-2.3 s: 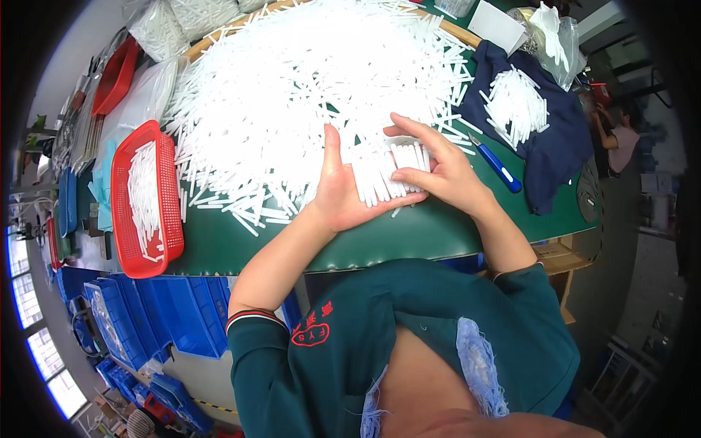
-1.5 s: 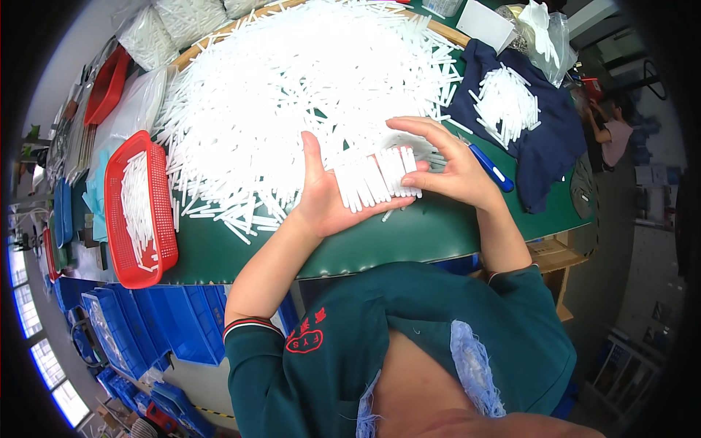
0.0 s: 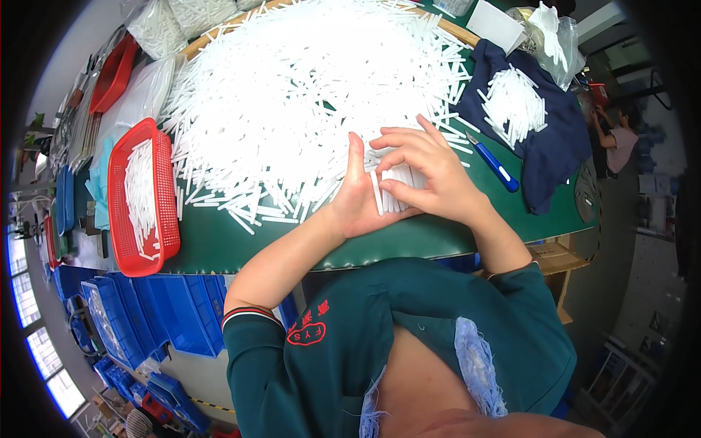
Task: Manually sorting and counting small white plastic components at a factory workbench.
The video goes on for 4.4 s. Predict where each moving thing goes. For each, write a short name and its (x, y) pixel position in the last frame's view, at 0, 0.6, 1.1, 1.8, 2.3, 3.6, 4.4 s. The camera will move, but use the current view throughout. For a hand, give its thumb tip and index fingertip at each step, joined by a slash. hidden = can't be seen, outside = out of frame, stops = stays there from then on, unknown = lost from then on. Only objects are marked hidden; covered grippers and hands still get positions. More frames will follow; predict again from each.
bunch of white plastic sticks: (394, 188) (393, 170) (372, 166) (385, 173) (383, 172) (376, 163) (372, 161)
left hand: (341, 130)/(423, 151) (315, 118)/(414, 137) (303, 119)/(389, 121) (325, 120)/(405, 134) (305, 117)/(404, 129) (297, 113)/(399, 124) (297, 110)/(402, 131)
right hand: (390, 185)/(385, 170) (535, 93)/(544, 87) (377, 210)/(363, 162) (380, 219)/(376, 131) (398, 211)/(396, 121) (410, 181)/(402, 116) (513, 100)/(538, 77)

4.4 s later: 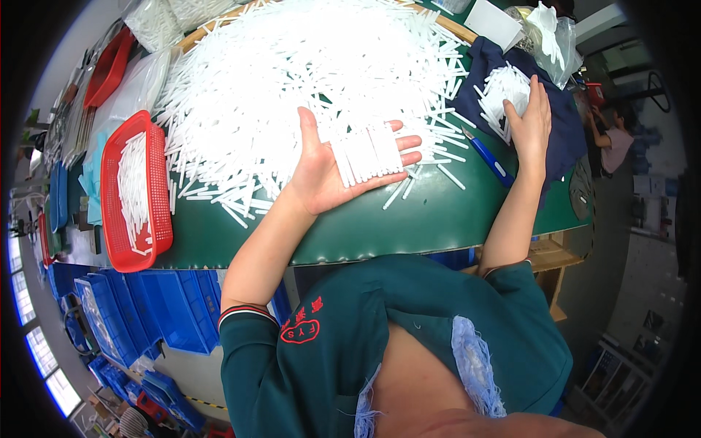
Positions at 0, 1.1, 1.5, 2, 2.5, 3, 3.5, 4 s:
left hand: (292, 102)/(398, 125) (296, 111)/(384, 112) (293, 103)/(396, 117) (297, 109)/(396, 118) (292, 107)/(395, 118) (298, 114)/(397, 120) (275, 101)/(388, 116) (280, 102)/(393, 120)
right hand: (509, 97)/(535, 75) (385, 166)/(372, 154) (428, 130)/(424, 124) (392, 160)/(386, 110) (389, 196)/(387, 112) (385, 198)/(382, 121) (468, 104)/(463, 98) (443, 113)/(447, 90)

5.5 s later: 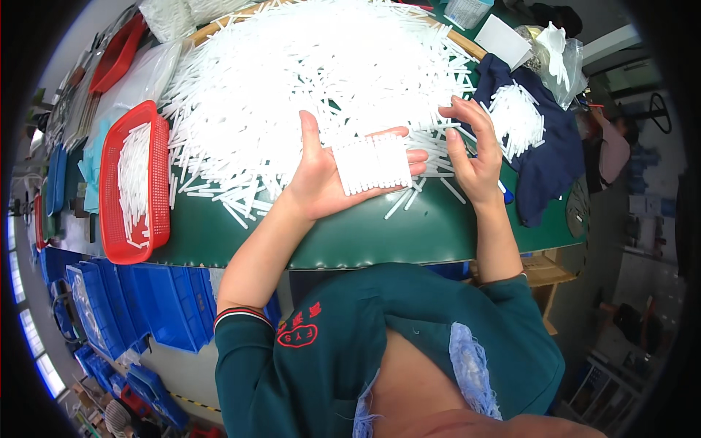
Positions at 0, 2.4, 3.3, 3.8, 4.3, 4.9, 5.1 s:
bunch of white plastic sticks: (372, 164) hidden hidden (380, 175) (393, 186) (369, 174) (368, 167)

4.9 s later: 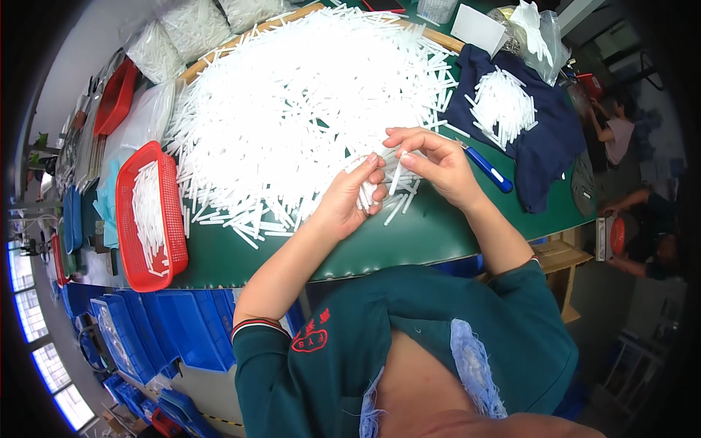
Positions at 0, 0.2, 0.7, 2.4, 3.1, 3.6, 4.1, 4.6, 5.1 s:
bunch of white plastic sticks: (365, 184) (362, 177) (352, 170) hidden (363, 182) (308, 165) (258, 156) (254, 180) (133, 210)
blue utility knife: (485, 166) (485, 166) (479, 155) (414, 177) (413, 179) (491, 165) (511, 185) stops
single white plastic stick: (395, 178) (391, 173) (377, 158) hidden (388, 168) (310, 136) hidden hidden hidden
left hand: (367, 153)/(388, 160) (379, 158)/(390, 161) (378, 163)/(380, 155) unknown
right hand: (404, 162)/(397, 157) (398, 161)/(393, 156) (477, 157)/(488, 147) (384, 179)/(406, 169) (387, 182)/(409, 176) (460, 145)/(468, 139) (455, 140)/(457, 134) (465, 139)/(465, 133) (469, 138)/(467, 131)

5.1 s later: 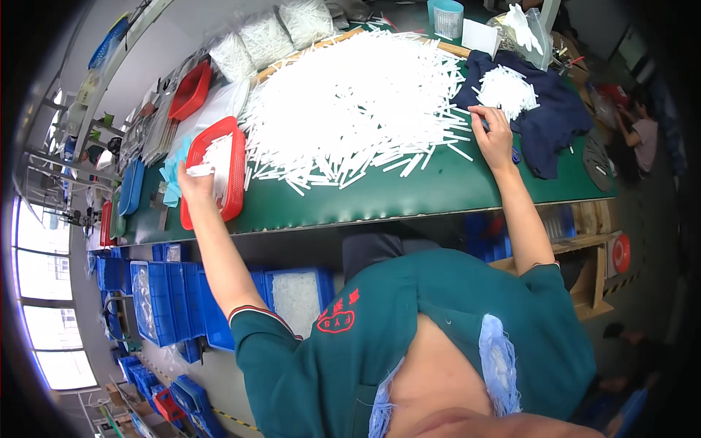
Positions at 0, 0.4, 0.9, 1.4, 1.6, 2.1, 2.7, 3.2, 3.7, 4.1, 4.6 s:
left hand: (179, 158)/(194, 153) (187, 124)/(175, 124) (373, 70)/(342, 44) (356, 75)/(338, 65) (345, 75)/(329, 65) (328, 72)/(318, 56) (298, 76)/(294, 70) (319, 75)/(309, 70) (286, 73)/(292, 72) (276, 70)/(279, 73) (289, 68)/(291, 66)
right hand: (475, 116)/(473, 110) (468, 115)/(463, 116) (392, 106)/(391, 100) (377, 106)/(376, 103) (368, 109)/(369, 105) (378, 112)/(375, 109) (395, 107)/(391, 103) (400, 103)/(397, 100) (400, 104)/(395, 100) (397, 106)/(393, 102) (400, 109)/(396, 106)

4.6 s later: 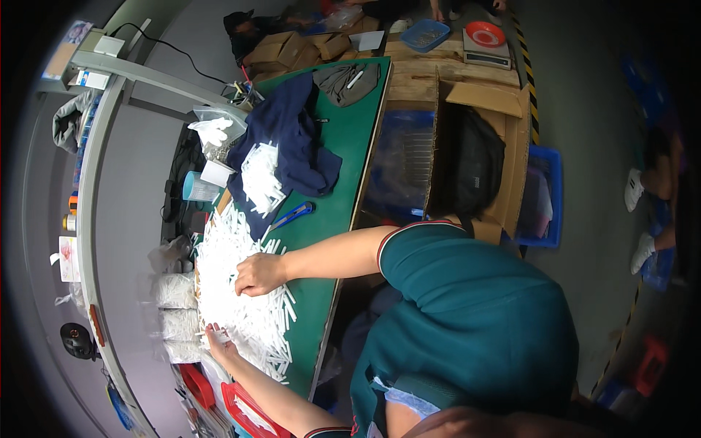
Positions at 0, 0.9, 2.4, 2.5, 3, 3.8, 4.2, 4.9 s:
bunch of white plastic sticks: (221, 337) (270, 321) (235, 330) (234, 330) (256, 316) (273, 310) stops
left hand: (205, 329)/(205, 325) (253, 305)/(258, 295) (232, 323)/(231, 316) (232, 323)/(231, 316) (242, 313)/(246, 298) (245, 321)/(259, 288) (245, 322)/(261, 287) (249, 320)/(266, 286)
right hand: (247, 293)/(244, 294) (284, 334)/(238, 318) (283, 308)/(242, 299) (281, 306)/(240, 296) (274, 308)/(234, 290) (277, 305)/(249, 291) (279, 313)/(245, 289) (281, 314)/(240, 301)

